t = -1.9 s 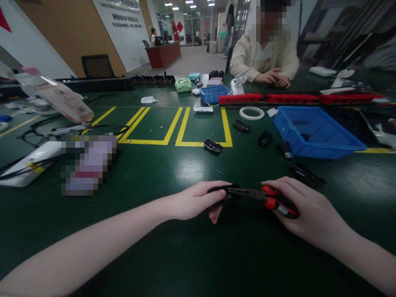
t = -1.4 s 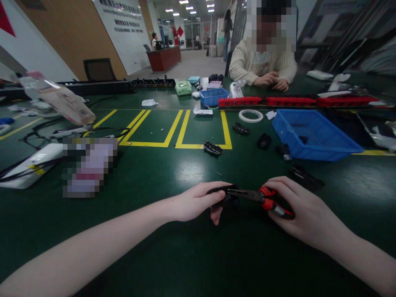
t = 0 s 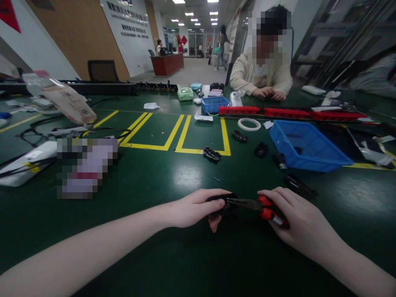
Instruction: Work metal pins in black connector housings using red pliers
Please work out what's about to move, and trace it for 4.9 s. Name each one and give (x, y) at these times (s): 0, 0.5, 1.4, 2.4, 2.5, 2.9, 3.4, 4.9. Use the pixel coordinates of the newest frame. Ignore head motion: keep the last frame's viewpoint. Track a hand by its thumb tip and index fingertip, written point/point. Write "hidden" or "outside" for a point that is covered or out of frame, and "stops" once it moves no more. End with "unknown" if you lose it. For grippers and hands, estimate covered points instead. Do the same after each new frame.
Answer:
red-handled needle-nose pliers: (260, 206) (261, 209) (262, 215) (262, 212) (261, 212) (261, 212) (263, 207) (269, 201)
black connector housing: (224, 204) (225, 203) (224, 210) (217, 206) (215, 206) (215, 209) (222, 210) (222, 197)
left hand: (226, 202)/(240, 199) (226, 202)/(239, 197) (224, 190)/(234, 208) (229, 229)/(238, 205) (229, 230)/(239, 206) (228, 229)/(241, 203) (228, 227)/(242, 192) (219, 188)/(236, 194)
right hand: (272, 215)/(259, 195) (267, 216)/(259, 201) (276, 219)/(265, 202) (273, 220)/(259, 204) (273, 220)/(259, 204) (275, 219)/(260, 202) (276, 214)/(262, 198) (267, 208)/(265, 191)

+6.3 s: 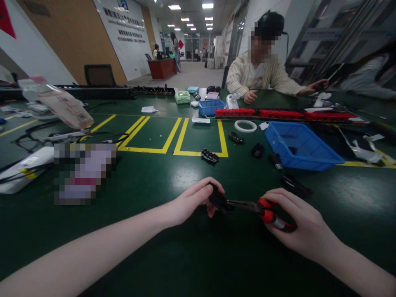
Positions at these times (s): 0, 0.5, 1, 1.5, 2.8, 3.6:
black connector housing: (219, 200) (220, 209) (224, 215) stops
left hand: (216, 187)/(222, 195) (224, 233)/(236, 189) (225, 246)/(236, 200) (226, 243)/(233, 199) (227, 238)/(232, 200) (227, 237)/(232, 195)

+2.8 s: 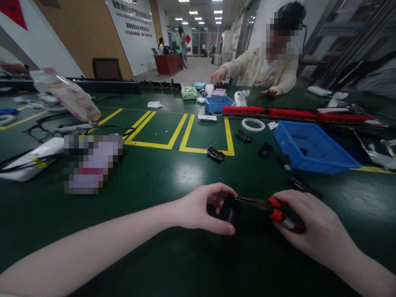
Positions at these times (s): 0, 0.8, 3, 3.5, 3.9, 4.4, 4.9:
red-handled needle-nose pliers: (270, 207) (267, 209) (267, 209) (267, 211) (267, 211) (265, 207) (259, 209)
black connector housing: (230, 210) (231, 211) (230, 213) (231, 214) (231, 213) (228, 212) (204, 183)
left hand: (235, 237)/(240, 200) (235, 237)/(240, 194) (233, 246)/(242, 194) (232, 247)/(242, 196) (235, 246)/(242, 194) (233, 240)/(241, 202) (209, 195)/(213, 175)
right hand: (277, 216)/(270, 199) (272, 220)/(265, 205) (273, 215)/(266, 206) (271, 221)/(264, 204) (272, 222)/(266, 205) (272, 218)/(265, 201) (265, 222)/(260, 198)

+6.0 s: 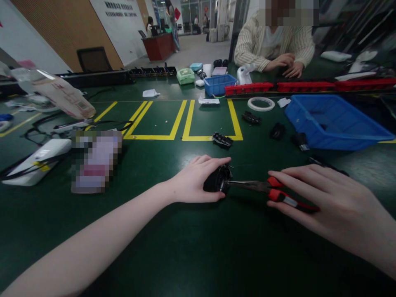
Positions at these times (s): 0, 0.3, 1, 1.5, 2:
red-handled needle-nose pliers: (267, 187) (260, 184) (266, 182) (261, 187) (266, 187)
small metal pin: (252, 205) (266, 216) stops
left hand: (222, 196)/(231, 161) (216, 196)/(235, 160) (224, 194)/(230, 176) (225, 195)/(229, 180) (228, 197)/(233, 178)
right hand: (280, 197)/(272, 178) (270, 191)/(265, 173) (273, 194)/(267, 172) (266, 199)/(260, 177) (272, 197)/(264, 177)

